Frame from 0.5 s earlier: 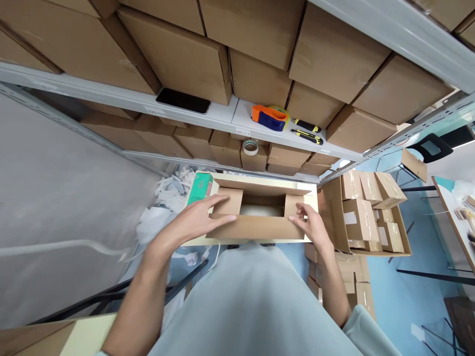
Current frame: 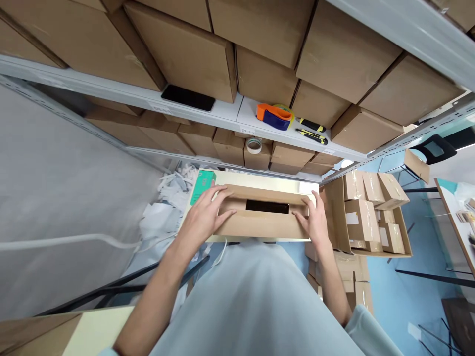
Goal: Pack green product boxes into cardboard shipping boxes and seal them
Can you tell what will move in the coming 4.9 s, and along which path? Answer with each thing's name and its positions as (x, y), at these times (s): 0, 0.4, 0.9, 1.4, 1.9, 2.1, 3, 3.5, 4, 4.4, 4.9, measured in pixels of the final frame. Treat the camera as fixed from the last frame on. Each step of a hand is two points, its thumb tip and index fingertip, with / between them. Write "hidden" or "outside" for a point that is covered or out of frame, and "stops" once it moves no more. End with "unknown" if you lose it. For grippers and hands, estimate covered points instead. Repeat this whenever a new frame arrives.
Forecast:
long brown cardboard shipping box: (263, 211) (265, 210) (263, 210) (262, 211) (253, 214) (251, 213) (247, 214) stops
orange and blue tape dispenser: (275, 116) (275, 116) (275, 116) (275, 116) (275, 116) (275, 116) (275, 116) (270, 117) (267, 140) (291, 171) (273, 201)
left hand: (235, 208)/(235, 193) (234, 206)/(233, 204) (236, 206)/(230, 197) (233, 206)/(232, 196) (228, 205)/(229, 194) (229, 205)/(231, 194) (241, 167)/(246, 159) (243, 155)/(247, 147) (249, 176)/(249, 169) (254, 208)/(260, 204) (152, 271)/(155, 228)
right hand: (296, 210)/(301, 199) (301, 215)/(301, 212) (299, 215)/(302, 214) (299, 216)/(302, 214) (297, 217)/(299, 211) (296, 218)/(299, 211) (287, 153)/(289, 151) (266, 126)/(270, 119) (256, 158)/(255, 152) (263, 203)/(263, 187) (242, 250)/(252, 229)

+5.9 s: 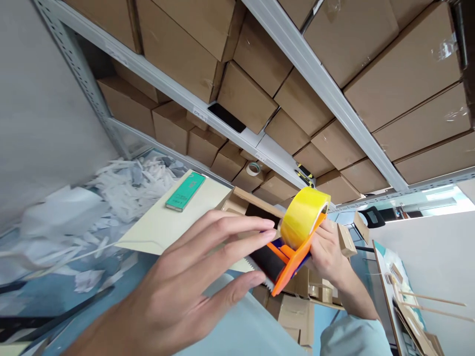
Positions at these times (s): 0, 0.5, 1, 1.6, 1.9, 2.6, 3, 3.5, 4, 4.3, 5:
orange and blue tape dispenser: (292, 242) (300, 249) (302, 250) (299, 250) (299, 243) (287, 241) (281, 248) (277, 245) (279, 248) (275, 252) (275, 265)
left hand: (257, 268)/(282, 238) (278, 259)/(291, 225) (290, 230)/(290, 215) (305, 225)/(300, 206) (309, 220)/(305, 203) (298, 219)/(294, 188) (287, 230)/(291, 196) (280, 223)/(280, 203) (286, 232)/(290, 211) (279, 231)/(291, 215) (276, 246)/(280, 235)
right hand: (298, 240)/(293, 250) (303, 246)/(300, 256) (301, 249)/(295, 250) (301, 247)/(297, 253) (296, 248)/(295, 254) (294, 249)/(289, 259) (285, 253)/(278, 258) (279, 255)/(272, 260) (275, 261)/(272, 263) (282, 259)/(274, 271) (272, 291)/(271, 283)

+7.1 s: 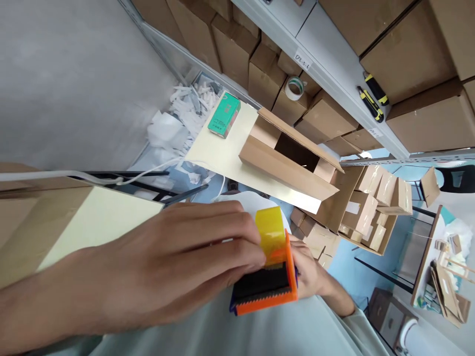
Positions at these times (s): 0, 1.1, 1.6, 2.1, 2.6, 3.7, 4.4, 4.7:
orange and blue tape dispenser: (269, 265) (271, 227) (293, 144) (287, 125) (281, 132) (280, 133) (352, 175) (385, 201)
right hand: (265, 286)/(275, 273) (273, 250)/(281, 244) (293, 154)/(311, 166) (286, 126)/(307, 145) (278, 135)/(297, 154) (268, 137)/(292, 153) (343, 184)/(348, 187) (376, 209)/(378, 209)

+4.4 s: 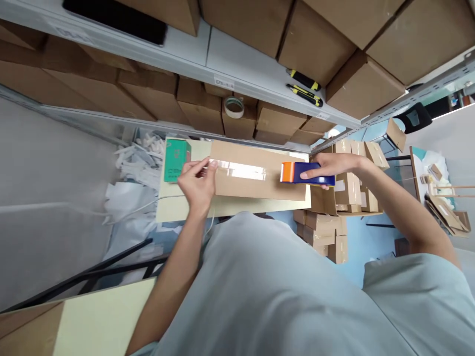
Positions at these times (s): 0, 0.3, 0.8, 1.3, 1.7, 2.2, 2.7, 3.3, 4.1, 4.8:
orange and blue tape dispenser: (306, 173) (340, 179) (333, 178) (321, 179) (317, 183) (317, 196) (320, 174) (241, 62) (249, 64) (249, 64)
left hand: (215, 162)/(214, 162) (213, 163)/(207, 158) (213, 165)/(206, 156) (211, 165)/(204, 156) (210, 166)/(201, 157) (218, 166)/(209, 157) (241, 158)/(243, 146) (218, 96)/(224, 78) (211, 149)/(183, 139) (233, 152)/(215, 151)
right hand: (304, 183)/(314, 179) (346, 187)/(350, 184) (337, 182)/(340, 177) (324, 178)/(325, 177) (316, 187)/(320, 187) (311, 197)/(319, 195) (316, 176)/(325, 181) (249, 73)/(249, 70) (325, 161)/(320, 147) (311, 165)/(302, 158)

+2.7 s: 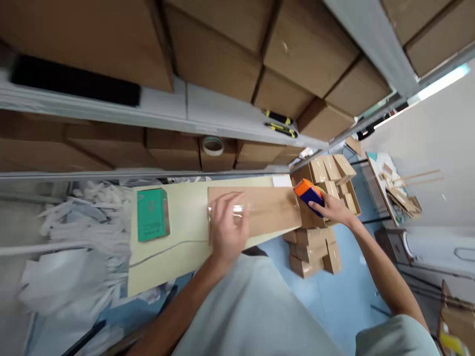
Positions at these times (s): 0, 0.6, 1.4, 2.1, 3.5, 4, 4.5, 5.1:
long brown cardboard shipping box: (254, 210) (254, 210) (254, 210) (253, 210) (244, 212) (233, 212) (233, 215) (239, 194)
orange and blue tape dispenser: (310, 197) (224, 114) (231, 114) stops
left hand: (245, 205)/(245, 194) (220, 159)/(224, 143) (205, 199)/(169, 194) (227, 196)/(204, 196) (147, 225)/(175, 212) (200, 236)/(199, 233) unknown
right hand: (308, 202)/(315, 203) (235, 125)/(234, 122) (313, 187)/(304, 173) (299, 190)/(288, 183) (302, 200)/(285, 200) (272, 227)/(272, 222) (273, 202)/(269, 204) (293, 201)/(279, 206)

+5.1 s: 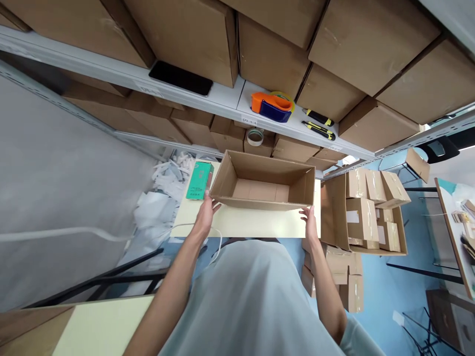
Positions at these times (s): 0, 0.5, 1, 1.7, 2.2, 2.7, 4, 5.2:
long brown cardboard shipping box: (262, 183) (264, 190) (263, 190) (252, 202) (173, 271) outside hidden hidden
left hand: (208, 189)/(221, 187) (221, 192)/(217, 189) (214, 194)/(210, 190) (195, 206)/(199, 198) (105, 321)/(116, 302) outside unknown
right hand: (313, 205)/(299, 207) (306, 204)/(305, 203) (308, 203)/(313, 198) (298, 210)/(303, 221) (245, 237)/(261, 238) outside/(153, 336) outside outside

